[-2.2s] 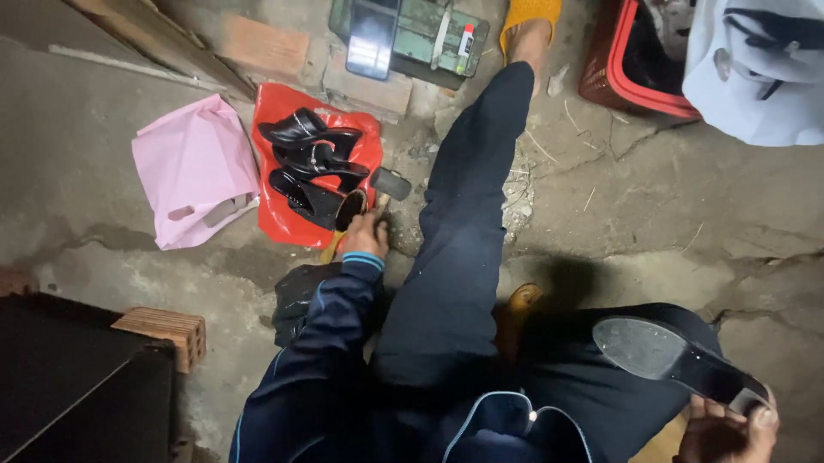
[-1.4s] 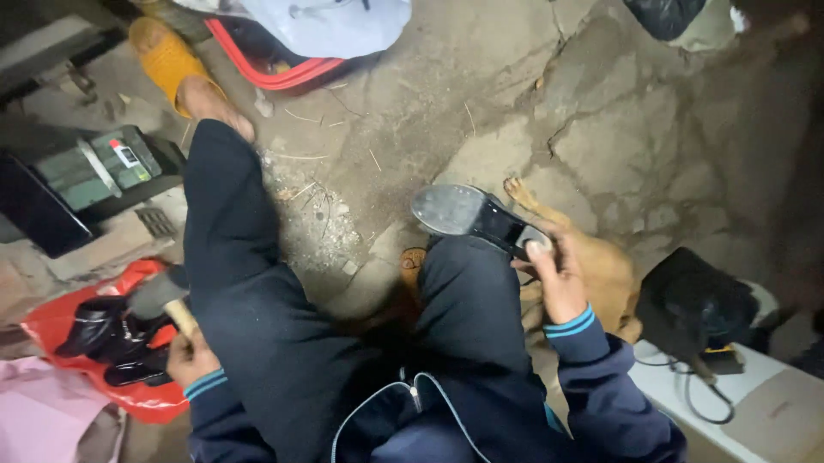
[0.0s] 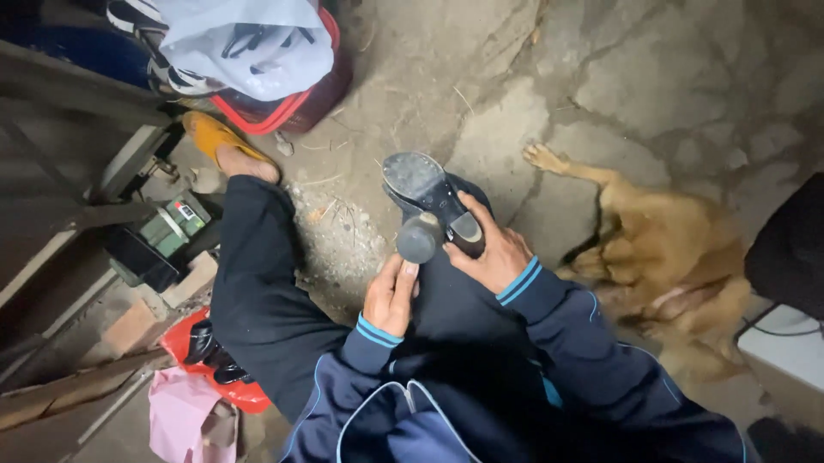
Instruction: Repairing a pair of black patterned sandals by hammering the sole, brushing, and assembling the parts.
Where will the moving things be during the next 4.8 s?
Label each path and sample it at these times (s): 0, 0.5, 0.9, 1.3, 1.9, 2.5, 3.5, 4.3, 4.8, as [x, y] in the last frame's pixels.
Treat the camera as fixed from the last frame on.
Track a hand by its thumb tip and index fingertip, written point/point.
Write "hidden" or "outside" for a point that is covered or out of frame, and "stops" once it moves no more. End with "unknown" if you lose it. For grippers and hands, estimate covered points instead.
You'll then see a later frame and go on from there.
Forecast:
black heeled sandal: [433, 197] [429, 189] [429, 198] [436, 202] [446, 214] [468, 230] [483, 224] [480, 195] [476, 199]
rubber mallet with wooden handle: [417, 246] [414, 245] [416, 236] [426, 240] [396, 223] [367, 237] [394, 250] [388, 271] [382, 259]
left hand: [409, 259]/[413, 277] [408, 265]/[412, 257] [415, 259]/[412, 243] [419, 261]/[413, 243] [395, 246]/[393, 258] [370, 259]/[380, 261] [386, 276]/[393, 273] [379, 295]/[390, 301] [374, 283]/[386, 285]
right hand: [448, 248]/[463, 188] [446, 248]/[462, 188] [443, 252]/[459, 193] [445, 254]/[457, 194] [457, 259]/[464, 198] [483, 272]/[485, 209] [519, 246]/[513, 175] [485, 156]/[533, 108] [469, 152]/[491, 134]

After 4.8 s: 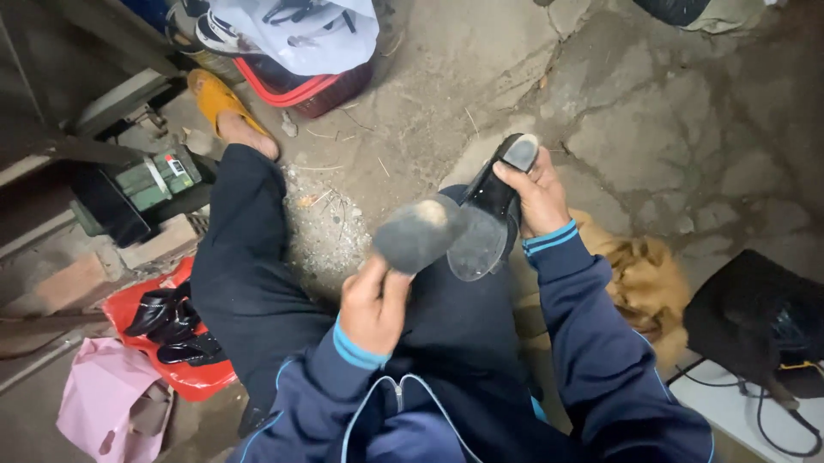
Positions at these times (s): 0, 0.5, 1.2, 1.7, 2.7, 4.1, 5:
black heeled sandal: [492, 208] [473, 214] [467, 226] [467, 226] [474, 201] [483, 193] [486, 211]
rubber mallet with wooden handle: [415, 240] [404, 229] [393, 211] [383, 207] [427, 236] [429, 256] [425, 238]
left hand: [404, 261]/[412, 267] [402, 248]/[401, 275] [392, 239]/[394, 266] [382, 233]/[388, 268] [416, 257]/[419, 234] [417, 277]/[418, 290] [411, 261]/[414, 258]
right hand: [495, 164]/[516, 153] [455, 174]/[471, 145] [445, 197]/[443, 152] [448, 193]/[451, 146] [487, 159]/[507, 136] [504, 155]/[528, 148] [501, 224]/[537, 199]

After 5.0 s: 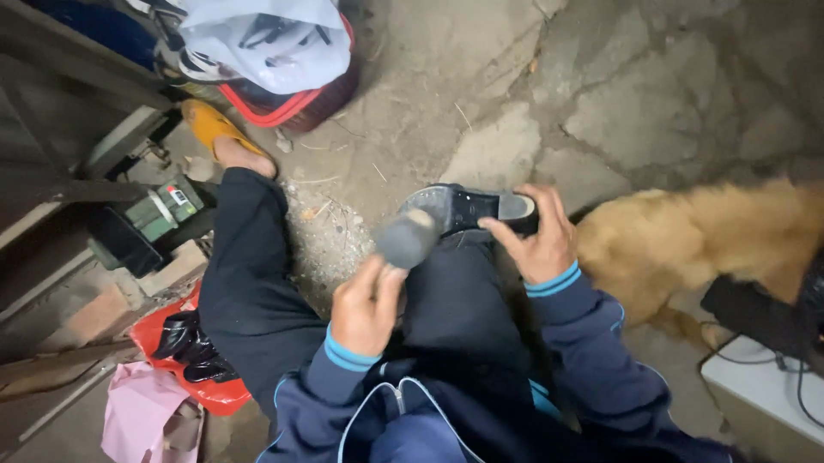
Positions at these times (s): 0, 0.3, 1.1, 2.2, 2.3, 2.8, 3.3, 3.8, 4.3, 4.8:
black heeled sandal: [466, 210] [458, 214] [426, 195] [430, 193] [433, 199] [452, 225] [469, 232] [450, 228] [460, 238] [466, 241]
rubber mallet with wooden handle: [404, 244] [394, 225] [404, 236] [410, 249] [417, 245] [414, 219] [435, 224] [404, 211] [394, 206] [399, 195]
left hand: [392, 269]/[396, 265] [380, 252]/[386, 255] [397, 260]/[397, 245] [405, 273]/[402, 298] [408, 268]/[402, 280] [409, 246]/[401, 218] [428, 248]/[418, 216] [398, 243]/[393, 226] [388, 229]/[385, 216] [392, 216]/[398, 208]
right hand: [483, 222]/[516, 193] [472, 248]/[499, 207] [433, 239]/[460, 194] [442, 252]/[466, 202] [443, 252]/[466, 205] [450, 263]/[460, 215] [446, 251]/[462, 204] [462, 271]/[472, 221] [478, 280]/[490, 228] [487, 282]/[496, 231]

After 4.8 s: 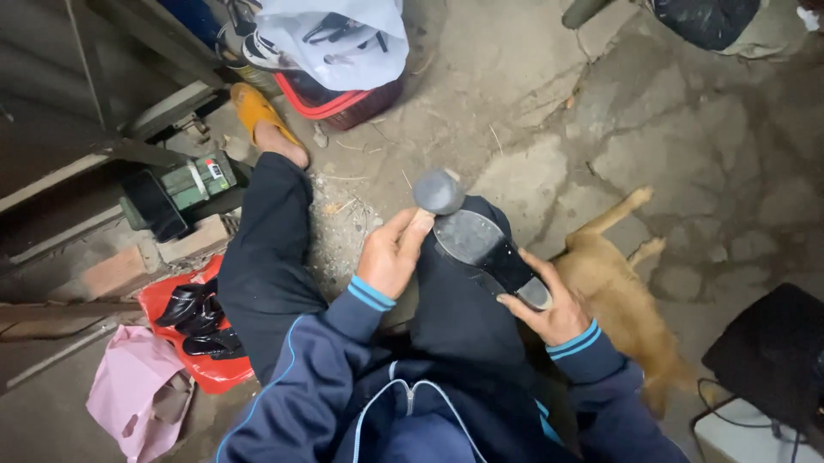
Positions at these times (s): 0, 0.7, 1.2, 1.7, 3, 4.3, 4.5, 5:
black heeled sandal: [489, 253] [494, 257] [496, 238] [492, 235] [469, 213] [465, 206] [476, 216] [492, 246]
rubber mallet with wooden handle: [435, 198] [427, 209] [419, 201] [418, 210] [448, 253] [445, 246] [454, 255] [418, 228]
left hand: [426, 218]/[432, 211] [422, 227]/[424, 219] [405, 216]/[412, 218] [406, 231]/[415, 227] [435, 274]/[437, 274] [438, 270]/[429, 250] [439, 276]/[434, 249] [414, 252]/[418, 251]
right hand: [504, 297]/[521, 248] [501, 299]/[525, 251] [494, 284]/[525, 243] [490, 278]/[521, 237] [471, 268]/[506, 217] [464, 262]/[490, 208] [477, 276]/[503, 220] [500, 301]/[521, 247]

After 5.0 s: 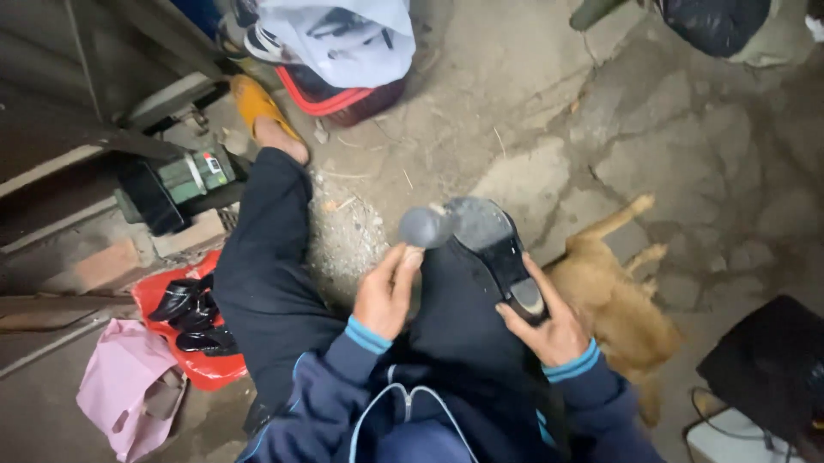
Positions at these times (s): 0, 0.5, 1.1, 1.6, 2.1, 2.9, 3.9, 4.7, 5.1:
black heeled sandal: [496, 253] [508, 256] [519, 254] [529, 255] [498, 246] [500, 230] [486, 261] stops
rubber mallet with wooden handle: [422, 233] [437, 246] [444, 272] [432, 307] [459, 301] [459, 293] [431, 239] [431, 226] [428, 214]
left hand: [417, 257]/[421, 257] [420, 268]/[423, 273] [436, 296]/[440, 285] [422, 333]/[433, 318] [451, 329]/[446, 296] [442, 321]/[443, 290] [414, 260]/[420, 248] [416, 247]/[422, 234] [416, 240]/[429, 233]
right hand: [502, 309]/[525, 256] [514, 294]/[542, 255] [545, 250]/[564, 245] [549, 228]/[604, 197] [522, 219]/[543, 206] [508, 198]/[526, 179] [479, 222]/[494, 194] [483, 221]/[482, 201] [483, 220]/[479, 205]

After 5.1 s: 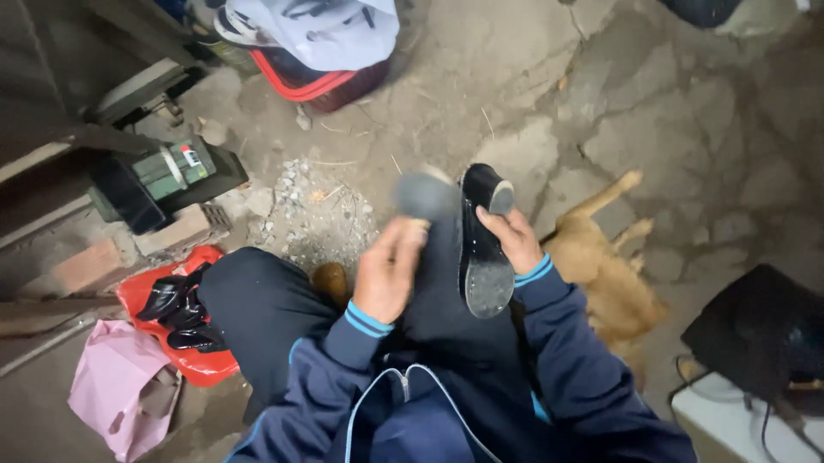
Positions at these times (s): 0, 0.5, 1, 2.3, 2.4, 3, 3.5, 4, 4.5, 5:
black heeled sandal: [485, 243] [487, 236] [478, 224] [490, 195] [493, 190] [512, 193] [514, 211] [507, 234] [489, 215] [470, 199]
rubber mallet with wooden handle: [424, 202] [423, 196] [404, 191] [434, 212] [442, 216] [445, 249] [448, 241] [426, 227] [444, 227] [447, 232]
left hand: [413, 230]/[426, 221] [419, 227]/[431, 227] [406, 227]/[421, 219] [428, 247]/[434, 227] [430, 248]/[430, 230] [431, 270]/[431, 246] [433, 270]/[431, 262] [417, 258]/[414, 239] [421, 254]/[418, 252] [432, 261]/[429, 231]
right hand: [479, 206]/[473, 190] [493, 209]/[488, 195] [485, 187]/[497, 155] [507, 158]/[554, 130] [512, 159]/[560, 137] [535, 161]/[564, 151] [543, 209]/[586, 194] [521, 267]/[559, 237] [495, 256]/[526, 223] [463, 264]/[504, 211]

